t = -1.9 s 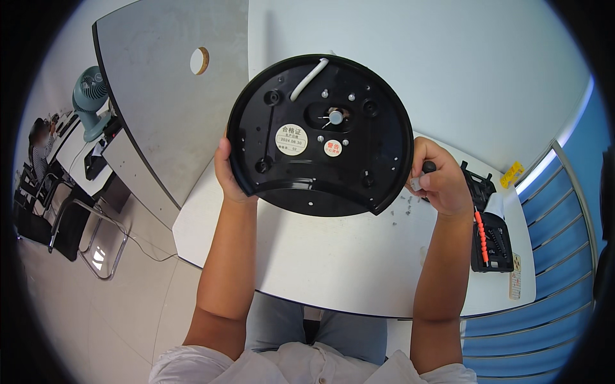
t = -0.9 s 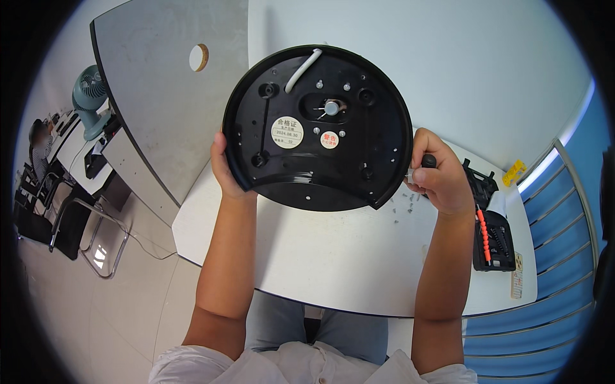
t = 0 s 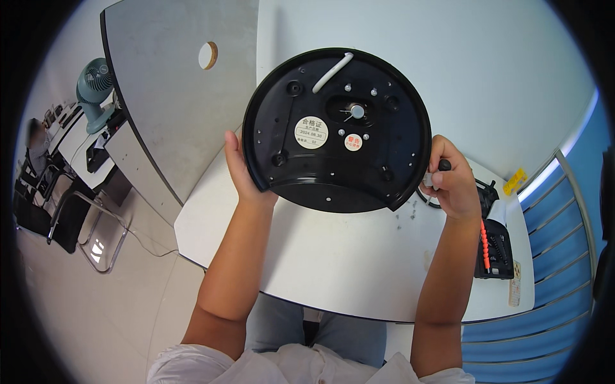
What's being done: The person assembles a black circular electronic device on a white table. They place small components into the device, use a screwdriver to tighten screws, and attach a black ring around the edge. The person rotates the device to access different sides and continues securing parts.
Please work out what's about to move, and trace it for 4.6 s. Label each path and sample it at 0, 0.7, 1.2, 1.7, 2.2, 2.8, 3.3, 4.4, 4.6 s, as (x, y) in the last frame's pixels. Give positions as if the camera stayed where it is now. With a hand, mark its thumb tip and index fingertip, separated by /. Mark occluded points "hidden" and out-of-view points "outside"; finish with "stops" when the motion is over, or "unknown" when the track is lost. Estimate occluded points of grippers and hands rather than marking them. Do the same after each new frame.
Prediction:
round appliance with black base: (336, 130) (340, 131) (343, 126) (354, 128) (354, 127) (362, 137) (363, 139) (347, 124) (337, 127)
black-handled screwdriver: (444, 166) (445, 169) (448, 168) (456, 168) (456, 169) (468, 162) (467, 165) (456, 163) (446, 164)
translucent rubber foot: (428, 180) (429, 181) (432, 180) (441, 181) (441, 182) (461, 173) (462, 175) (441, 169) (428, 173)
left hand: (227, 131)/(266, 111) (270, 127)/(294, 120) (277, 135)/(301, 129) (288, 139)/(343, 144) (287, 144)/(339, 142) (278, 151)/(340, 141) (281, 151)/(341, 144) (295, 144)/(343, 146) (317, 154)/(365, 164)
right hand: (432, 178)/(436, 167) (434, 180)/(437, 170) (437, 178)/(441, 169) (446, 176)/(449, 170) (446, 176)/(448, 169) (470, 164)/(450, 136) (469, 168)/(447, 121) (444, 163)/(434, 114) (434, 171)/(424, 115)

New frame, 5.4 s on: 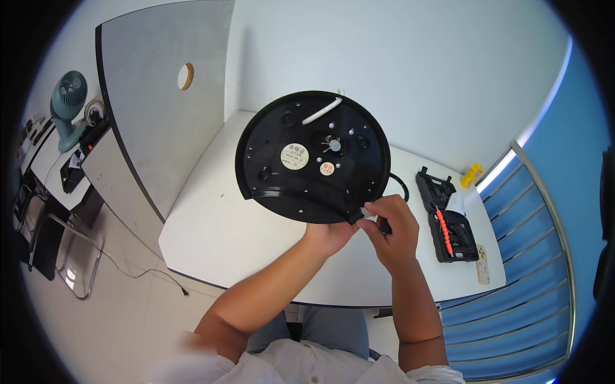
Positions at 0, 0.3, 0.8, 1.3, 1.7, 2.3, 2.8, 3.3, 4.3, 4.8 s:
round appliance with black base: (313, 157) (313, 159) (306, 163) (314, 164) (323, 165) (332, 167) (345, 161) (339, 156) (326, 150) (327, 151)
black-handled screwdriver: (384, 226) (378, 228) (373, 223) (371, 218) (374, 217) (381, 222) (388, 206) (374, 205) (402, 243) (404, 233)
translucent rubber foot: (367, 210) (365, 212) (357, 207) (358, 205) (363, 206) (368, 207) (369, 207) (359, 202) (345, 201) (345, 203)
left hand: (328, 184)/(357, 179) (329, 186)/(357, 182) (331, 193)/(354, 188) (337, 195)/(360, 190) (340, 193)/(363, 192) (345, 195)/(368, 192) (348, 191)/(370, 194) (336, 187)/(363, 192) (326, 185)/(358, 186) (325, 186)/(359, 187)
right hand: (355, 221)/(367, 206) (355, 221)/(367, 209) (350, 214)/(360, 204) (350, 213)/(360, 201) (356, 211)/(363, 198) (371, 207)/(373, 199) (370, 207)/(386, 204) (358, 203)/(373, 200) (394, 247)/(396, 242) (397, 235)/(397, 229)

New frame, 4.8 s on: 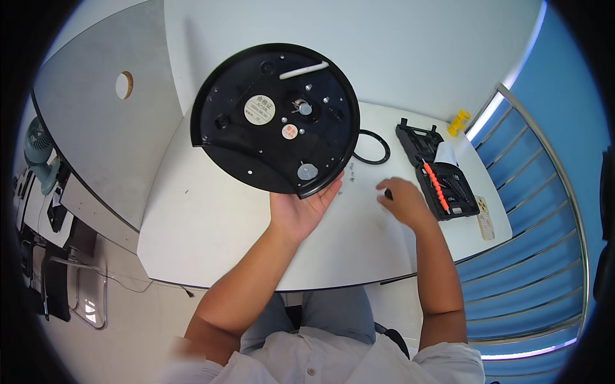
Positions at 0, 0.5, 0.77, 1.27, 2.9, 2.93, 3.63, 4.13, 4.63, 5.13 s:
round appliance with black base: (275, 119) (277, 119) (278, 119) (279, 121) (288, 121) (289, 121) (281, 119) stops
black-handled screwdriver: (388, 194) (400, 188) (399, 184) (384, 142) (361, 139) (361, 139) (362, 140) (402, 198) (386, 220) (383, 222)
translucent rubber foot: hidden (385, 167) (385, 162) (357, 115) (350, 117) (351, 117) (342, 114) stops
right hand: (380, 198)/(380, 191) (388, 162)/(386, 166) (387, 155)/(387, 159) (354, 127)/(360, 120) (345, 128)/(347, 120) (346, 129)/(347, 120) (344, 134)/(343, 117) (388, 197)/(386, 193) (381, 226)/(381, 217) (369, 224)/(366, 211)

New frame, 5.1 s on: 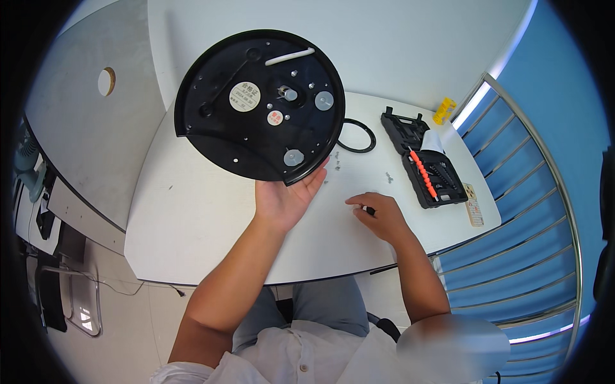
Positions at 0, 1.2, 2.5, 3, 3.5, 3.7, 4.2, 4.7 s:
round appliance with black base: (260, 106) (261, 108) (273, 111) (274, 111) (280, 110) (285, 109) (294, 107) (283, 107)
black-handled screwdriver: (370, 210) (373, 206) (282, 104) (277, 107) (240, 97) (242, 94) (248, 90) hidden
translucent rubber foot: (293, 157) (293, 159) (304, 157) (303, 158) (309, 156) (314, 156) (317, 157) (310, 153)
translucent rubber foot: hidden (358, 182) (239, 114) (246, 117) (218, 116) (222, 114) (233, 103) (224, 107)
left hand: (267, 148)/(303, 141) (267, 148)/(305, 142) (273, 144)/(309, 137) (274, 145)/(309, 139) (282, 149)/(313, 140) (286, 149)/(313, 140) (294, 150)/(316, 140) (288, 147)/(309, 135)
right hand: (355, 213)/(351, 200) (363, 183)/(359, 174) (245, 113)/(249, 112) (252, 118)/(246, 109) (223, 110)/(224, 105) (226, 109)/(226, 103) (235, 98)/(236, 92) (228, 100)/(227, 96)

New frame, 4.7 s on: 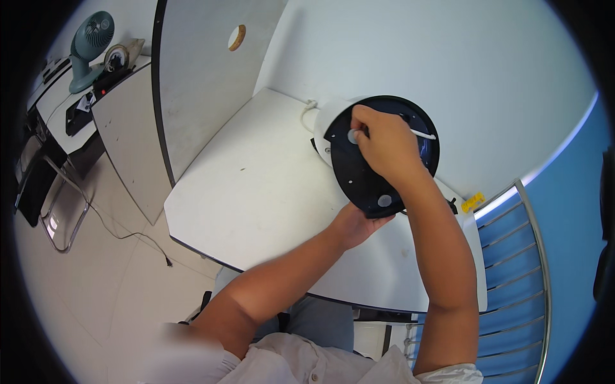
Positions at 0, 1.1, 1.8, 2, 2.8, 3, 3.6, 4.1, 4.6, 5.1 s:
round appliance with black base: (381, 156) (369, 149) (370, 149) (370, 149) (369, 151) (372, 153) (379, 159) (383, 158) (379, 154) (372, 150)
black-handled screwdriver: hidden (412, 251) (402, 250) (399, 250) (399, 250) (419, 236) (433, 127) (425, 120) (445, 122) (420, 240)
translucent rubber foot: hidden (413, 169) (415, 171) (414, 171) (415, 171) (416, 173) (423, 178) (426, 178) (423, 172) (421, 164)
translucent rubber foot: (354, 136) (332, 128) (333, 129) (332, 129) (334, 130) (337, 133) (351, 140) (357, 142) (349, 136) (336, 130)
translucent rubber foot: (404, 253) (404, 253) (398, 245) (395, 246) (393, 248) (409, 232) (415, 127) (412, 124) (402, 119) (391, 108)
left hand: (372, 189)/(387, 186) (361, 184)/(379, 191) (361, 186)/(379, 192) (360, 185)/(379, 192) (360, 185)/(380, 192) (362, 186)/(381, 194) (369, 192)/(383, 195) (370, 192)/(385, 195) (371, 188)/(385, 192) (370, 185)/(388, 189)
right hand: (360, 133)/(360, 129) (406, 255)/(407, 248) (393, 251)/(398, 241) (391, 252)/(393, 244) (392, 251)/(394, 248) (408, 233)/(411, 231) (420, 125)/(425, 123) (415, 122)/(420, 115) (434, 124)/(439, 105) (415, 242)/(439, 237)

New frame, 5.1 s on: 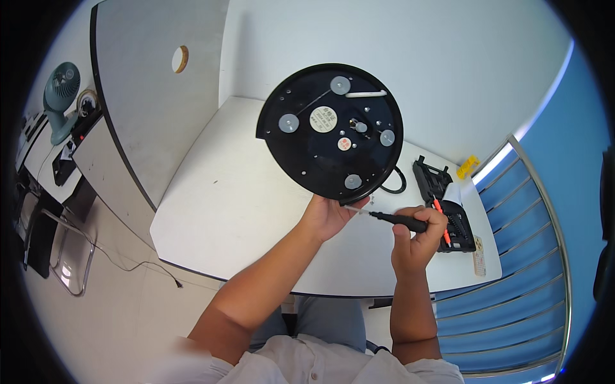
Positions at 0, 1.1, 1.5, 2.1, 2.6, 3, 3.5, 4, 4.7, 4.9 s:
round appliance with black base: (331, 133) (330, 133) (334, 135) (336, 136) (332, 133) (337, 138) (339, 137) (347, 143) (351, 151) (354, 154)
black-handled screwdriver: (394, 220) (390, 219) (391, 216) (388, 218) (391, 214) (379, 220) (378, 206) (386, 212) (384, 209) (380, 213)
translucent rubber foot: (353, 181) (358, 185) (360, 187) (360, 188) (356, 183) (361, 188) (364, 186) (366, 190) (369, 195) (370, 198)
translucent rubber foot: (387, 137) (389, 136) (392, 140) (394, 143) (390, 139) (395, 145) (396, 142) (400, 152) (401, 158) (403, 163)
translucent rubber foot: (288, 123) (282, 131) (289, 130) (294, 130) (287, 127) (297, 131) (301, 132) (316, 132) (321, 146) (324, 149)
translucent rubber foot: (340, 85) (333, 85) (342, 87) (349, 89) (339, 86) (351, 92) (353, 91) (369, 99) (370, 111) (375, 117)
left hand: (336, 170)/(358, 170) (335, 176)/(359, 172) (336, 176)/(360, 172) (337, 177)/(361, 175) (336, 174)/(360, 173) (340, 180)/(363, 177) (347, 179)/(366, 177) (350, 186)/(368, 186) (341, 178)/(370, 176) (350, 181)/(375, 181)
right hand: (388, 223)/(417, 213) (383, 223)/(395, 217) (387, 230)/(397, 209) (380, 231)/(392, 215) (383, 224)/(403, 223) (383, 238)/(387, 216) (395, 231)/(393, 216) (386, 224)/(397, 219) (396, 231)/(396, 223) (392, 232)/(391, 227)

